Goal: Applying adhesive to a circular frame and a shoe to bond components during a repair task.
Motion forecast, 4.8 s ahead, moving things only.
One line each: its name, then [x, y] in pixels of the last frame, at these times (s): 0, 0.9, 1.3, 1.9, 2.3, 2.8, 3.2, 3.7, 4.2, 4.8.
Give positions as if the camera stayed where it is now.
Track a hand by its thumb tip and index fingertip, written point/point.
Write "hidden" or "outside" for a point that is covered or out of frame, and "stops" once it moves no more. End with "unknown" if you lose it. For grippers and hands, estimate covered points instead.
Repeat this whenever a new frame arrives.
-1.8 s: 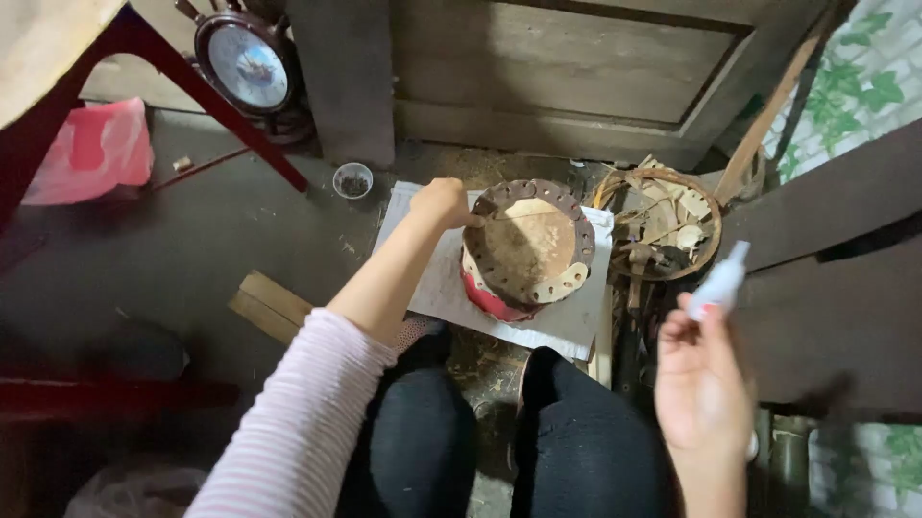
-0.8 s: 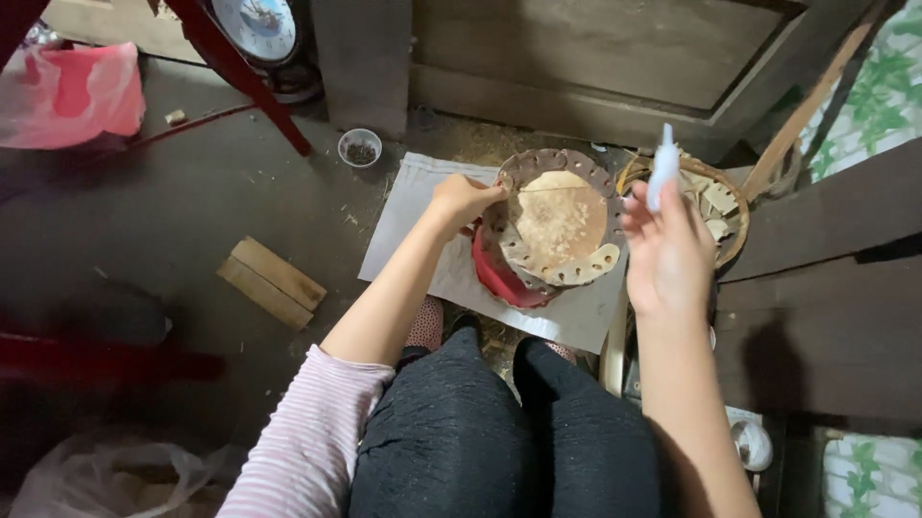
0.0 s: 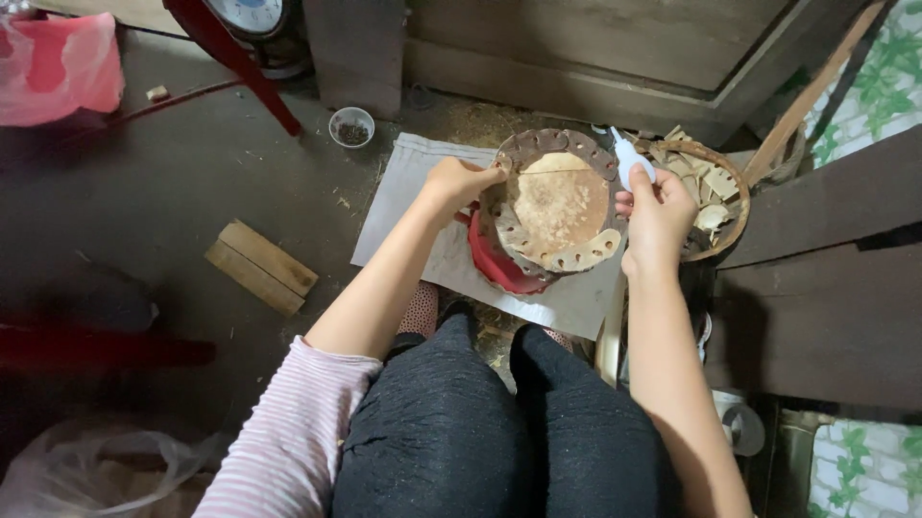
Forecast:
small white glue bottle: [632, 163] [624, 157] [610, 158] [603, 161] [603, 157] [602, 146] [601, 140] [599, 143] [651, 141] [586, 159]
right hand: [637, 169]/[636, 171] [630, 163]/[633, 163] [615, 161]/[617, 161] [609, 165]/[613, 164] [611, 161]/[616, 160] [609, 149]/[613, 146] [610, 143]/[613, 138] [608, 148]/[612, 142] [656, 146]/[660, 149] [593, 165]/[597, 160]

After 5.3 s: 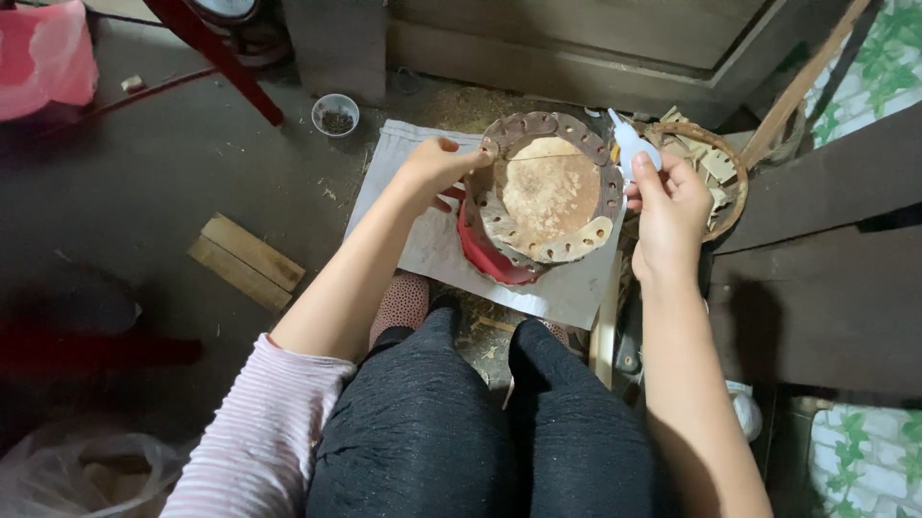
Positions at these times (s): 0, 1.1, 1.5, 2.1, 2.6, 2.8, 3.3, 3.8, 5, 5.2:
small white glue bottle: [634, 150] [652, 172] [652, 172] [643, 164] [639, 163] [628, 153] [589, 152] [580, 152] [570, 146] [558, 149]
left hand: [492, 154]/[452, 149] [491, 155]/[460, 121] [487, 148]/[521, 124] [472, 137]/[514, 102] [494, 145]/[514, 132] [495, 154]/[506, 144] [488, 145]/[511, 141] [487, 145]/[509, 140] [477, 149]/[522, 120] [478, 147]/[521, 121]
right hand: [638, 156]/[638, 156] [655, 178]/[655, 182] [658, 181]/[656, 178] [649, 172]/[646, 171] [643, 169]/[645, 169] [634, 161]/[635, 160] [596, 157]/[600, 154] [583, 159]/[588, 156] [575, 147]/[578, 150] [563, 152]/[566, 153]

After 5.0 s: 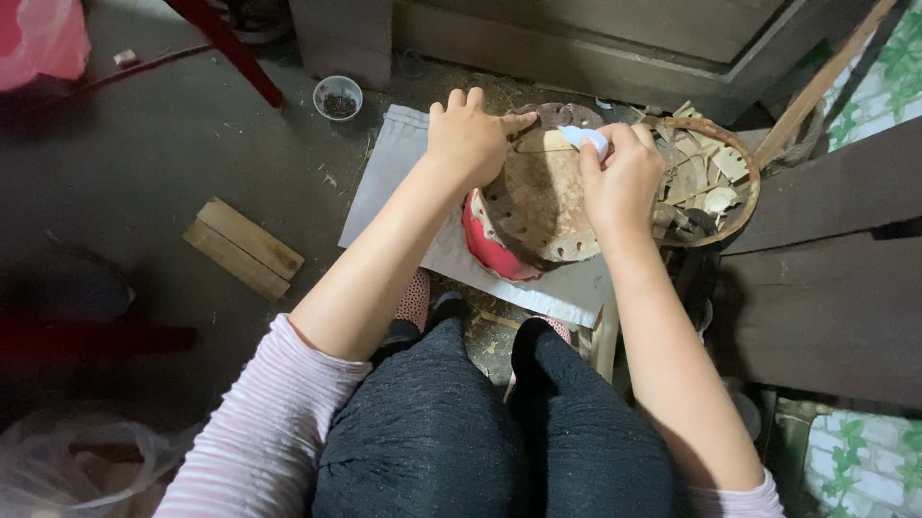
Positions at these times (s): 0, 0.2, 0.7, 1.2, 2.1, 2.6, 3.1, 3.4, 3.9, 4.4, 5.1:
small white glue bottle: [583, 138] [571, 141] [575, 141] [576, 138] [573, 135] [609, 121] [715, 170] [705, 176] [699, 177] [680, 176] [653, 170]
left hand: [486, 138]/[534, 109] [487, 136]/[533, 110] [486, 137]/[532, 111] [487, 135]/[532, 109] [495, 135]/[531, 112] [503, 137]/[533, 115] [484, 132]/[530, 110] [502, 133]/[537, 110] [517, 140]/[552, 113] [545, 142]/[566, 111] [591, 170]/[597, 147]
right hand: [589, 140]/[591, 143] [576, 144]/[579, 145] [577, 145]/[582, 150] [577, 138]/[583, 139] [574, 142]/[581, 135] [620, 130]/[623, 131] [726, 181]/[710, 183] [714, 188]/[699, 185] [719, 174]/[697, 181] [698, 167]/[690, 203] [665, 151]/[674, 191]

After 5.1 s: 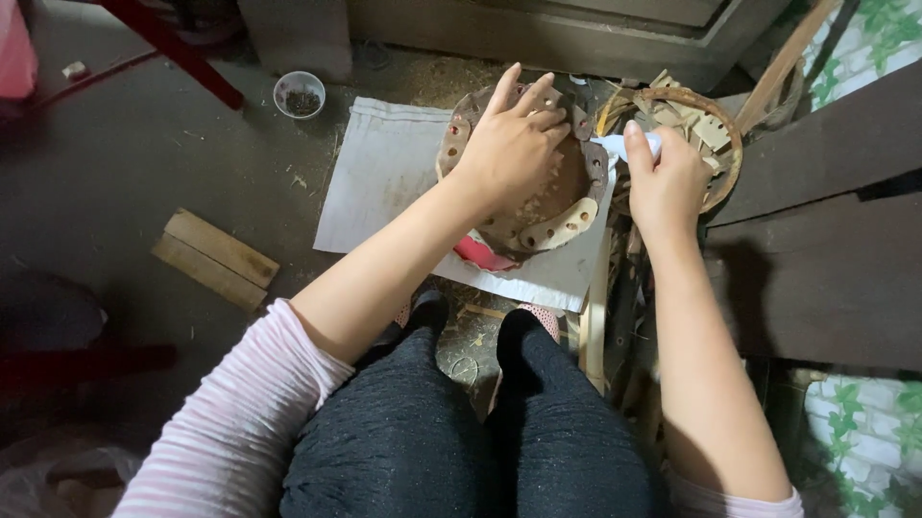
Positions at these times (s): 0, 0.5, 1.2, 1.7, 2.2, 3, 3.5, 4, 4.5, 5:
small white glue bottle: [625, 147] [624, 143] [631, 144] [617, 110] [611, 108] [625, 128] [632, 113] [630, 120] [629, 122] [640, 130]
left hand: [560, 153]/[566, 127] [531, 154]/[560, 127] [539, 147]/[562, 125] [547, 152]/[561, 128] [548, 151]/[556, 133] [548, 154]/[562, 128] [602, 109]/[615, 102] [598, 120]/[598, 116] [595, 119]/[597, 112] [586, 117]/[589, 105]
right hand: [635, 126]/[648, 167] [638, 122]/[648, 163] [653, 123]/[667, 172] [616, 88]/[646, 135] [615, 86]/[639, 131] [638, 104]/[658, 152] [630, 118]/[654, 128] [635, 128]/[648, 121] [636, 135]/[644, 134] [636, 132]/[651, 153]

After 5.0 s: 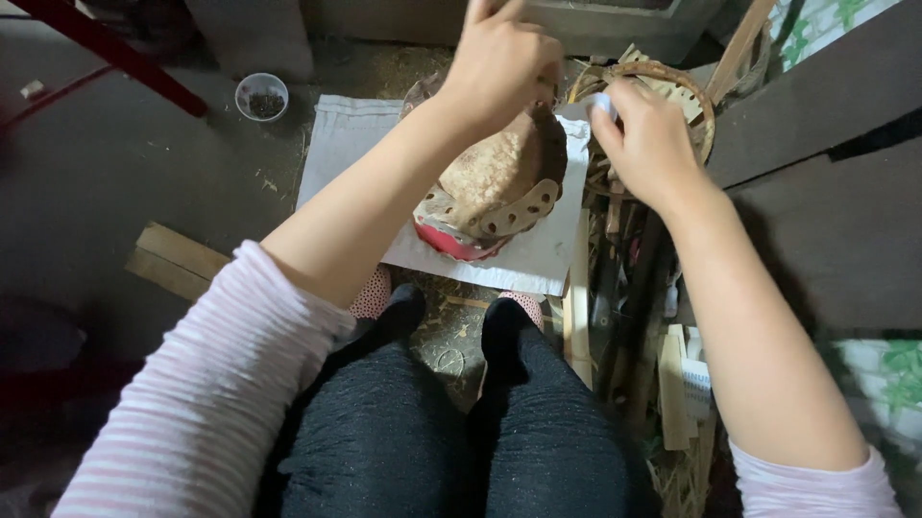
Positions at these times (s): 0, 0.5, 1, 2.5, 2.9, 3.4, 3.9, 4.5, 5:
small white glue bottle: [601, 105] [625, 108] [610, 159] [602, 147] [600, 146] [670, 228] [595, 211] [618, 187] [631, 249]
left hand: [546, 96]/[547, 83] [509, 81]/[530, 46] [599, 175]/[591, 156] [577, 162]/[577, 150] [576, 160]/[577, 146] [360, 237]/[382, 202] outside/[318, 392] outside/[309, 407] [505, 210]/[536, 189]
right hand: [596, 107]/[614, 128] [637, 112]/[632, 136] [614, 172]/[636, 187] [600, 152]/[628, 165] [603, 151]/[625, 166] [688, 226]/[686, 234] [600, 219]/[599, 210] [617, 201]/[621, 202] [628, 252]/[632, 257]

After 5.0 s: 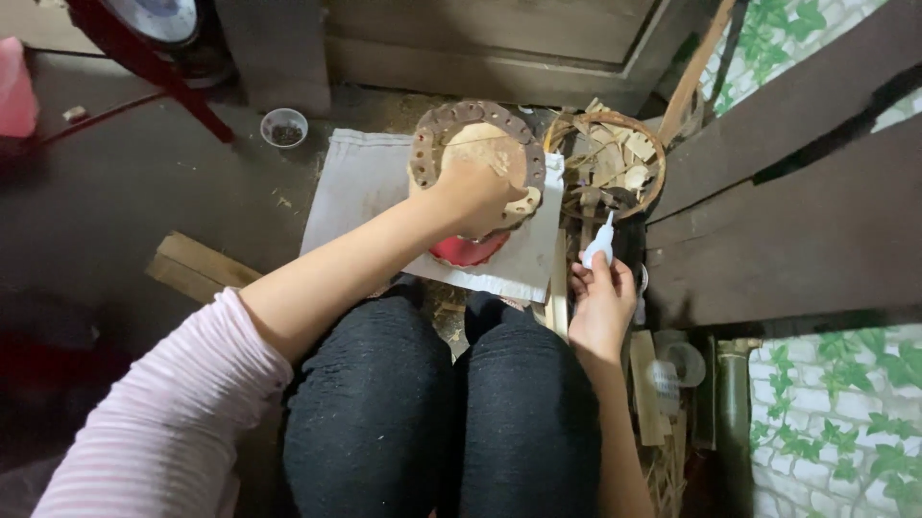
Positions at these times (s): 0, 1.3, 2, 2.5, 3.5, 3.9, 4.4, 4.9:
small white glue bottle: [599, 246] [577, 215] [536, 196] [521, 195] [613, 172] [600, 232] [577, 240] [585, 244]
left hand: [496, 213]/[521, 198] [421, 253]/[446, 307] [498, 204]/[496, 190] [514, 212]/[509, 193] [456, 169]/[458, 118] [326, 269]/[328, 240] [461, 233]/[466, 224] [511, 248]/[511, 224]
right hand: [597, 248]/[601, 254] [590, 215]/[587, 218] [533, 197]/[537, 194] [529, 200]/[530, 199] [623, 173]/[625, 175] [600, 239]/[606, 243] [573, 253]/[579, 254] [579, 254]/[587, 257]

